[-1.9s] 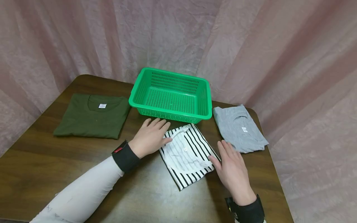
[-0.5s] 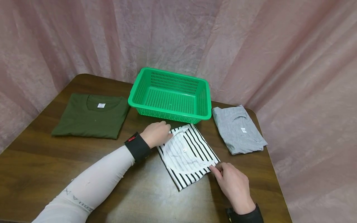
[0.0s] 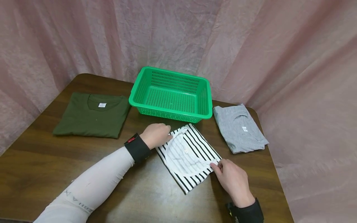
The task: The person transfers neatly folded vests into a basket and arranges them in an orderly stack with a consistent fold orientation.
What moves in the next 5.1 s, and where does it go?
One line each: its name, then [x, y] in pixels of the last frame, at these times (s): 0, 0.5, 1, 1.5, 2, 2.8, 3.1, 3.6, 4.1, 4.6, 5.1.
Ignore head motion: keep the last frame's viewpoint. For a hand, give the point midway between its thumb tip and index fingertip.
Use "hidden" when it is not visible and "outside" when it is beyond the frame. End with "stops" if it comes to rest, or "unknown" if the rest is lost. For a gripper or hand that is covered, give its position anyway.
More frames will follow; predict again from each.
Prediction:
folded black-and-white striped vest: [188, 157] [186, 159] [185, 159] [182, 158] [178, 157] [174, 154] stops
left hand: [168, 136] [164, 140] [160, 146] [154, 151] [151, 153] [144, 153] [146, 149] [146, 146] [148, 146] stops
right hand: [214, 168] [213, 166] [211, 160] [207, 154] [202, 150] [197, 146] [198, 145] [198, 156] [197, 158] stops

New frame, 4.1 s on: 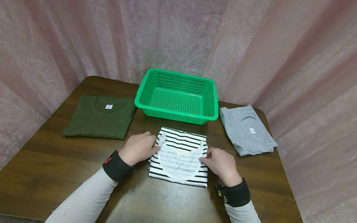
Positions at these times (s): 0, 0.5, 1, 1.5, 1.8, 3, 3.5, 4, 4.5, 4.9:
folded black-and-white striped vest: [180, 156] [179, 156] [179, 156] [179, 157] [179, 157] [180, 156] [181, 156] [182, 154] [184, 147] [184, 138]
left hand: [154, 148] [154, 148] [155, 148] [155, 148] [156, 148] [158, 148] [158, 147] [157, 144] [157, 136] [156, 127]
right hand: [203, 160] [202, 160] [202, 160] [201, 159] [200, 158] [201, 156] [203, 156] [207, 154] [210, 147] [210, 139]

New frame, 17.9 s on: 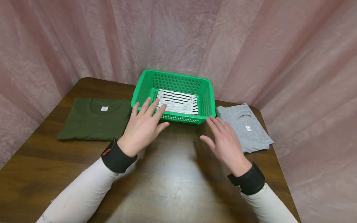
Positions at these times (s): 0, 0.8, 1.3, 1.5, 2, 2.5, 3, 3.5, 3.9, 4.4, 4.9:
folded grey vest: [244, 128] [244, 128] [244, 128] [244, 128] [244, 128] [243, 128] [242, 129] [239, 131] [237, 133] [235, 135] [234, 137]
left hand: [165, 115] [169, 122] [173, 125] [175, 126] [178, 129] [180, 131] [185, 136] [193, 141] [199, 143] [203, 139] [205, 135]
right hand: [203, 128] [218, 134] [224, 135] [225, 135] [225, 137] [228, 138] [229, 142] [228, 147] [227, 151] [226, 155] [226, 158]

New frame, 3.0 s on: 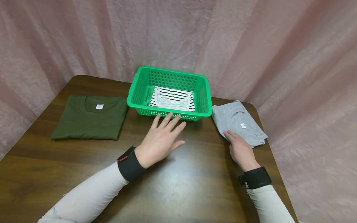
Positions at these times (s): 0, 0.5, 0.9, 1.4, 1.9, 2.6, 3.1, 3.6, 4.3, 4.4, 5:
folded grey vest: [239, 125] [236, 127] [233, 129] [231, 131] [230, 133] [229, 134] [229, 135] [228, 135] [228, 136] [228, 136] [226, 143]
left hand: [182, 133] [190, 138] [196, 139] [200, 135] [202, 132] [199, 133] [196, 135] [195, 137] [197, 134] [197, 135] [197, 148]
right hand: [226, 138] [225, 143] [224, 147] [222, 151] [223, 154] [222, 155] [228, 150] [229, 150] [230, 151] [230, 151] [230, 155]

